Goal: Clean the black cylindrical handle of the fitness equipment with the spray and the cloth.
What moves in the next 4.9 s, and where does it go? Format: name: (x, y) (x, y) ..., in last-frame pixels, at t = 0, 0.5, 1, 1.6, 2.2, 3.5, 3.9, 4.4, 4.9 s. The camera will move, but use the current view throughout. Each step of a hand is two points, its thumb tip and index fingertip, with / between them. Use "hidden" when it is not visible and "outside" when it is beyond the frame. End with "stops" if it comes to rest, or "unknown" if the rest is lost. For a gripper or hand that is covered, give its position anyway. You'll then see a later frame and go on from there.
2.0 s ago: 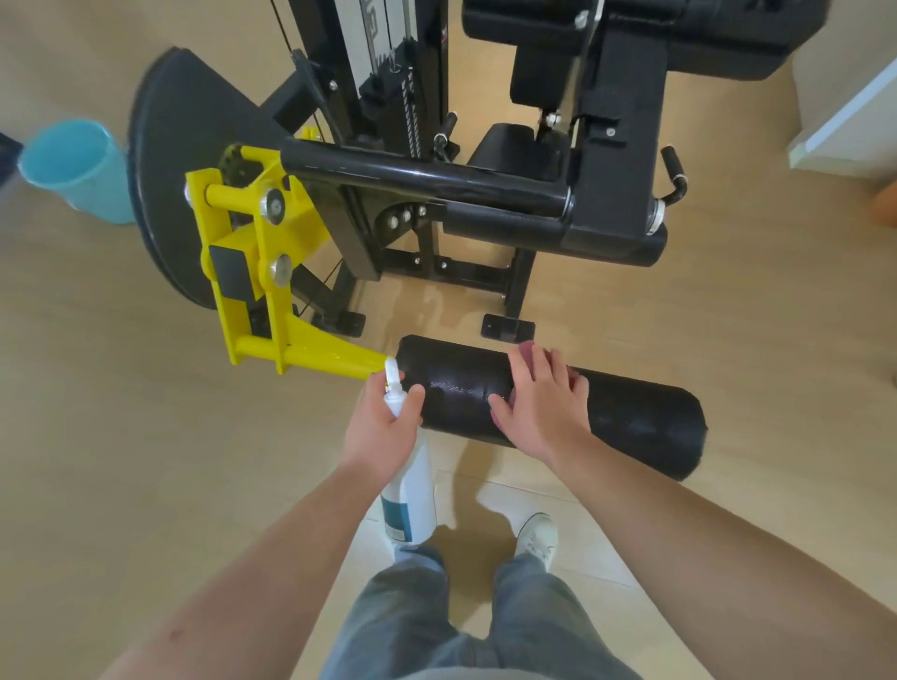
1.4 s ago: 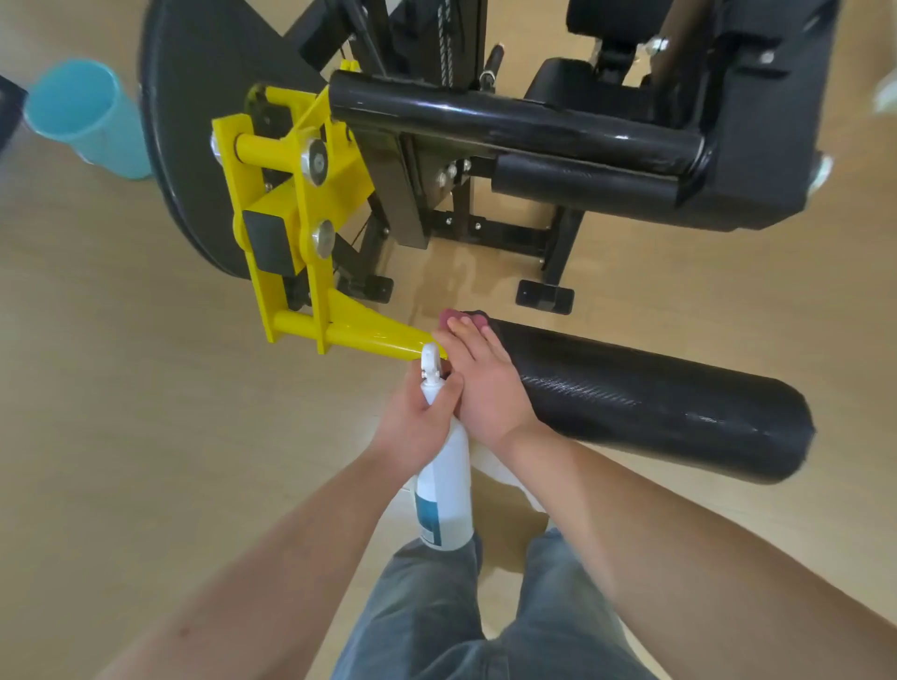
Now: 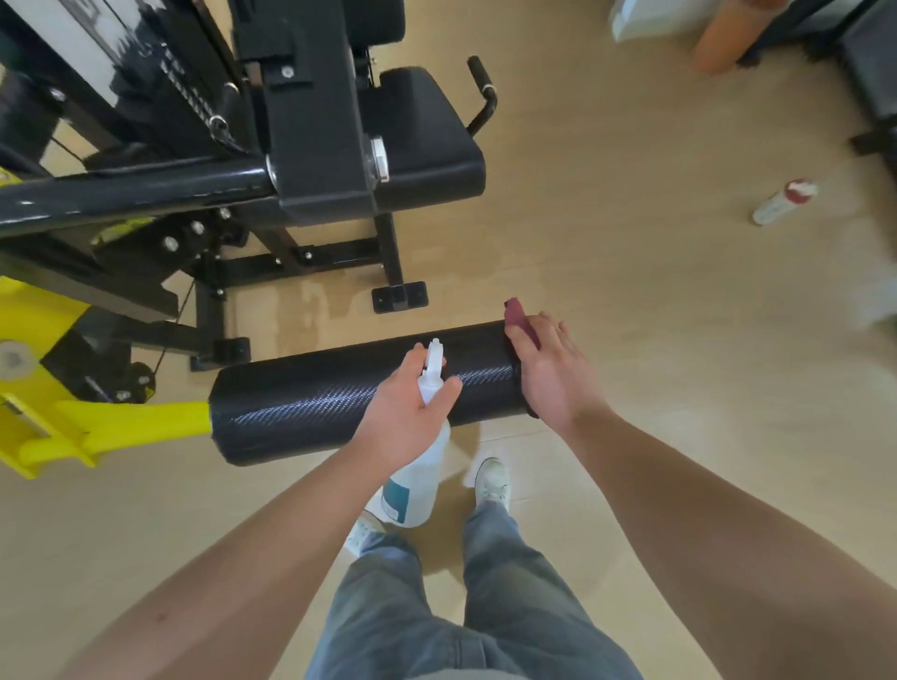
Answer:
white spray bottle: (418, 456) (403, 454) (252, 492) (181, 530) (197, 523) (199, 507) (304, 480) (401, 454) (382, 466)
maroon cloth: (519, 320) (442, 328) (306, 350) (226, 409) (241, 410) (253, 394) (365, 375) (514, 349) (501, 350)
left hand: (455, 373)/(432, 352) (434, 383)/(417, 356) (249, 423)/(235, 401) (181, 454)/(176, 444) (188, 445)/(187, 431) (210, 436)/(187, 417) (317, 409)/(304, 391) (414, 378)/(399, 360) (395, 383)/(380, 370)
right hand: (547, 369)/(521, 330) (459, 375)/(435, 339) (282, 397)/(302, 369) (222, 424)/(198, 382) (210, 451)/(233, 368) (245, 414)/(247, 374) (357, 395)/(362, 354) (503, 362)/(518, 330) (492, 350)/(509, 325)

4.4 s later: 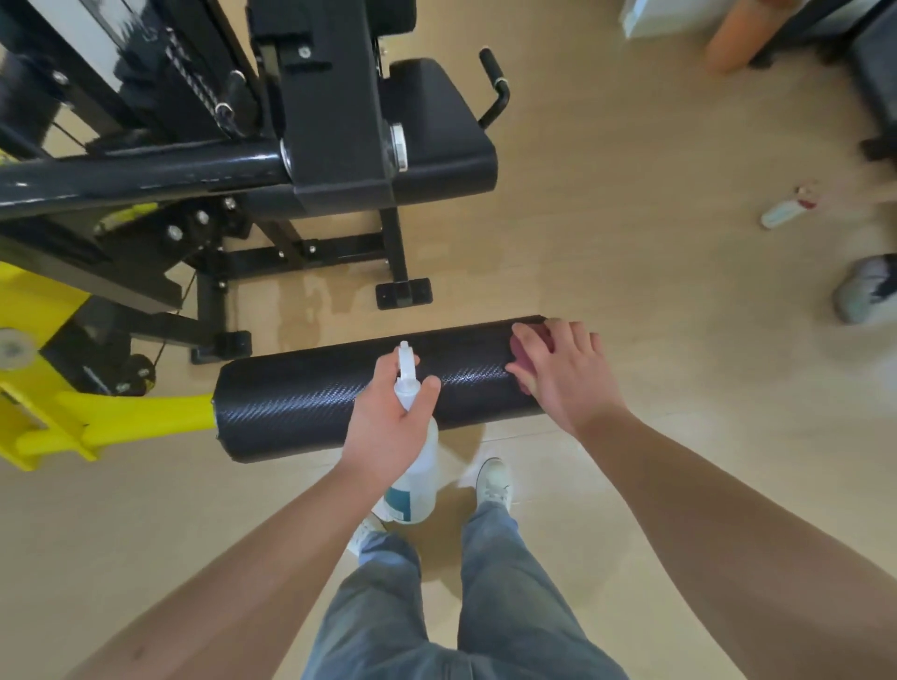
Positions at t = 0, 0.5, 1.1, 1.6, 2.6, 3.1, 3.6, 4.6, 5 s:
white spray bottle: (411, 453) (392, 465) (351, 503) (317, 524) (276, 557) (276, 563) (341, 557) (513, 521) (498, 507)
maroon cloth: (527, 346) (514, 348) (455, 370) (464, 437) (400, 412) (369, 413) (450, 401) (590, 376) (559, 347)
left hand: (426, 375)/(409, 355) (406, 380)/(390, 366) (361, 406)/(350, 398) (324, 419)/(310, 415) (271, 438)/(273, 444) (252, 435)/(268, 464) (346, 428)/(355, 457) (553, 408)/(547, 432) (515, 400)/(511, 413)
right hand: (516, 359)/(531, 328) (505, 347)/(522, 322) (445, 382)/(449, 347) (448, 426)/(459, 397) (380, 414)/(396, 383) (348, 407)/(362, 370) (432, 391)/(449, 356) (582, 365)/(587, 340) (549, 351)/(553, 316)

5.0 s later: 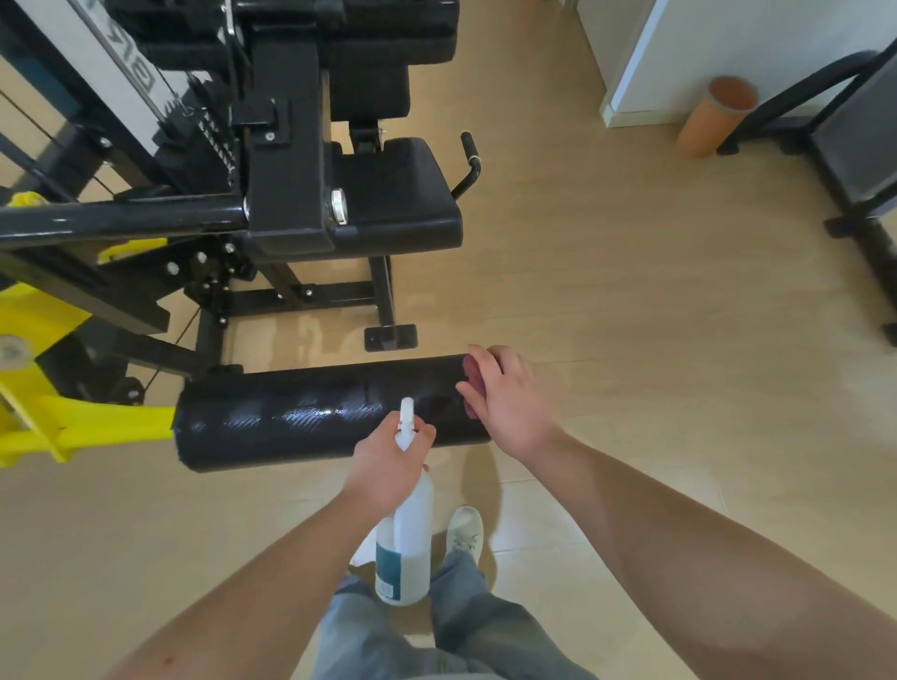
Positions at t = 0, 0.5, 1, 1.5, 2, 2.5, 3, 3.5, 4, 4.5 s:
white spray bottle: (404, 519) (339, 521) (246, 532) (159, 550) (157, 521) (259, 486) (314, 480) (271, 488) (201, 504) (178, 504)
maroon cloth: (475, 379) (402, 389) (317, 393) (180, 407) (216, 405) (354, 387) (438, 387) (405, 391) (246, 396) (200, 399)
left hand: (427, 422)/(426, 435) (343, 430)/(346, 440) (239, 449)/(241, 453) (160, 470)/(165, 471) (172, 448)/(163, 441) (278, 417)/(275, 410) (330, 410)/(321, 391) (295, 421)/(285, 404) (210, 441)/(206, 432) (182, 441)/(176, 434)
right hand: (464, 381)/(472, 352) (396, 411)/(396, 374) (304, 418)/(306, 385) (168, 428)/(169, 394) (189, 430)/(225, 387) (333, 391)/(362, 369) (420, 398)/(438, 373) (388, 414)/(395, 382) (233, 424)/(234, 395) (203, 427)/(197, 405)

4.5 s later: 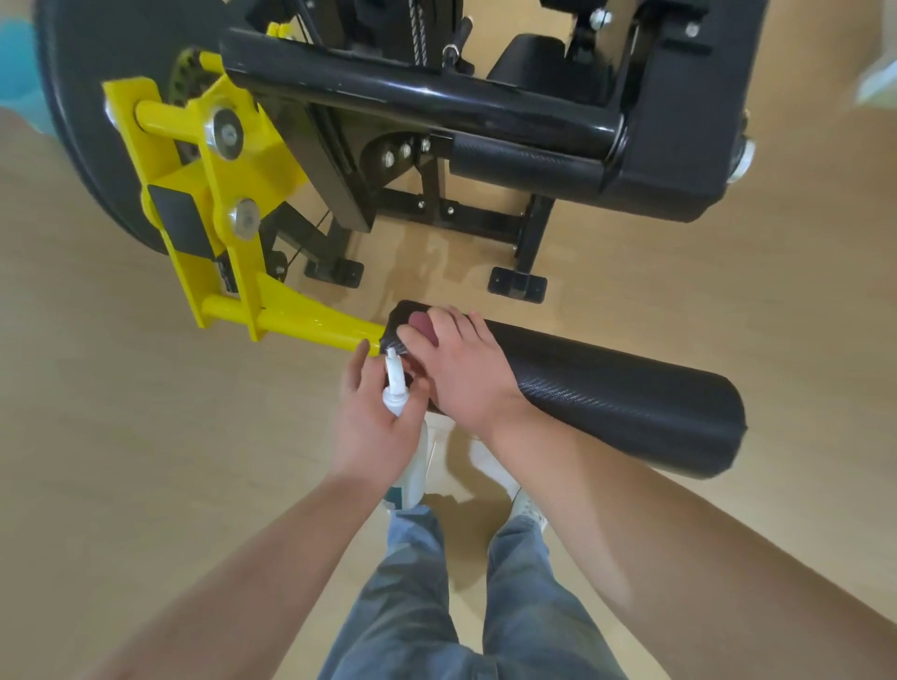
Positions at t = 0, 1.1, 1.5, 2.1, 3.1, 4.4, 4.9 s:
white spray bottle: (404, 449) (567, 492) (534, 507) (477, 514) (462, 533) (655, 587) (640, 566)
maroon cloth: (422, 331) (709, 387) (699, 424) (638, 392) (637, 386) (800, 452) (760, 436)
left hand: (417, 381)/(409, 370) (611, 408)/(605, 411) (586, 414)/(577, 420) (516, 403)/(512, 416) (523, 423)/(507, 453) (745, 503)/(709, 518) (720, 486)/(696, 466)
right hand: (421, 363)/(415, 335) (705, 399)/(705, 386) (692, 446)/(699, 426) (619, 414)/(625, 387) (621, 398)/(627, 374) (795, 455)/(791, 426) (752, 445)/(754, 404)

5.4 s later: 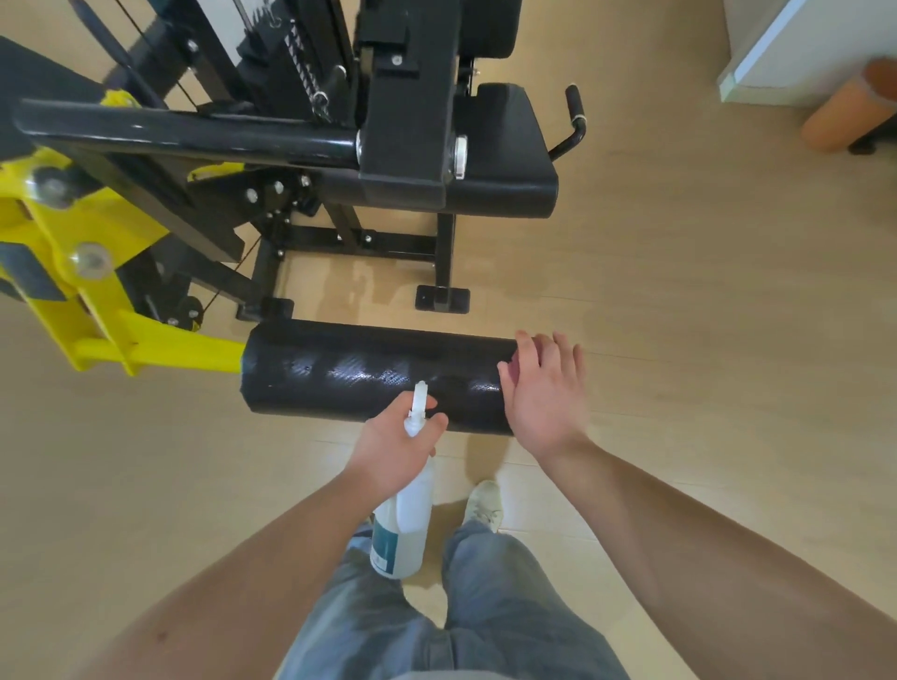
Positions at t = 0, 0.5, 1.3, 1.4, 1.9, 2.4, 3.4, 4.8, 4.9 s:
white spray bottle: (405, 498) (295, 478) (216, 473) (233, 464) (358, 437) (381, 438) (200, 466) (402, 450) (398, 449)
maroon cloth: (516, 365) (377, 344) (258, 355) (287, 359) (488, 354) (528, 340) (242, 342) (575, 369) (551, 360)
left hand: (438, 410)/(435, 403) (318, 397)/(318, 390) (233, 392)/(236, 392) (250, 385)/(254, 381) (388, 365)/(385, 362) (405, 359)/(405, 359) (211, 389)/(209, 383) (437, 375)/(430, 363) (433, 376)/(426, 365)
right hand: (509, 366)/(526, 339) (366, 351)/(385, 324) (277, 382)/(253, 355) (296, 381)/(285, 358) (487, 373)/(485, 351) (524, 344)/(530, 345) (239, 377)/(225, 336) (580, 361)/(593, 340) (548, 354)/(557, 330)

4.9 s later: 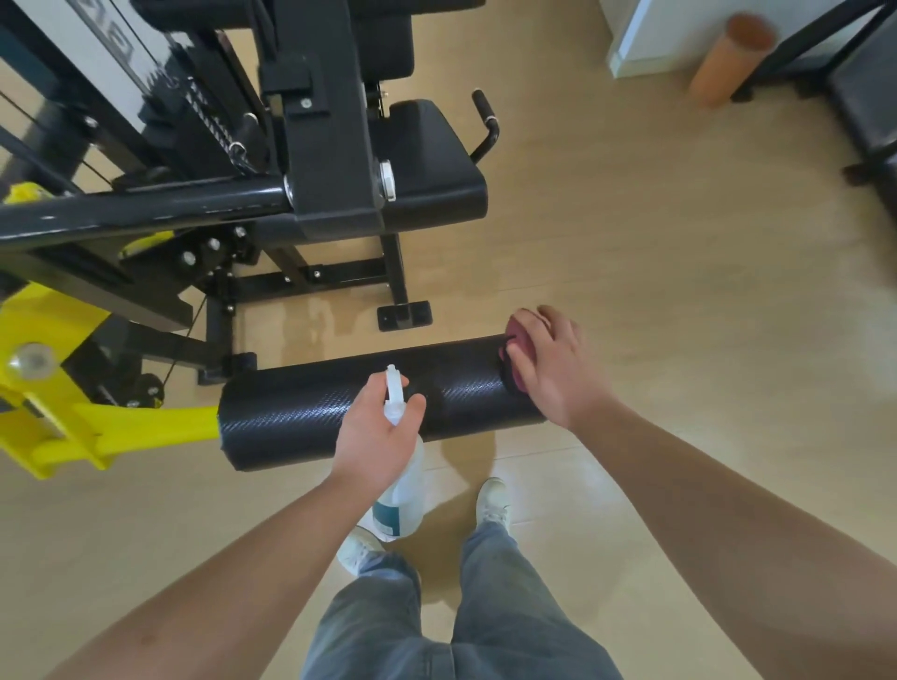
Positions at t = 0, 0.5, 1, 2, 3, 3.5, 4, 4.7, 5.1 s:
white spray bottle: (397, 470) (358, 482) (360, 503) (271, 559) (316, 570) (389, 545) (459, 528) (449, 505) (425, 492)
maroon cloth: (520, 348) (453, 356) (461, 407) (405, 401) (433, 386) (513, 383) (558, 384) (516, 370) (485, 375)
left hand: (414, 391)/(405, 382) (371, 402)/(362, 394) (365, 415)/(361, 410) (274, 451)/(272, 443) (330, 461)/(329, 484) (425, 441)/(422, 464) (507, 430)/(499, 447) (470, 419)/(468, 423) (420, 421)/(424, 417)
right hand: (516, 343)/(519, 319) (427, 376)/(433, 342) (484, 437)/(451, 387) (414, 413)/(400, 380) (434, 397)/(431, 362) (509, 396)/(511, 362) (551, 389)/(553, 362) (507, 398)/(504, 354) (475, 398)/(470, 356)

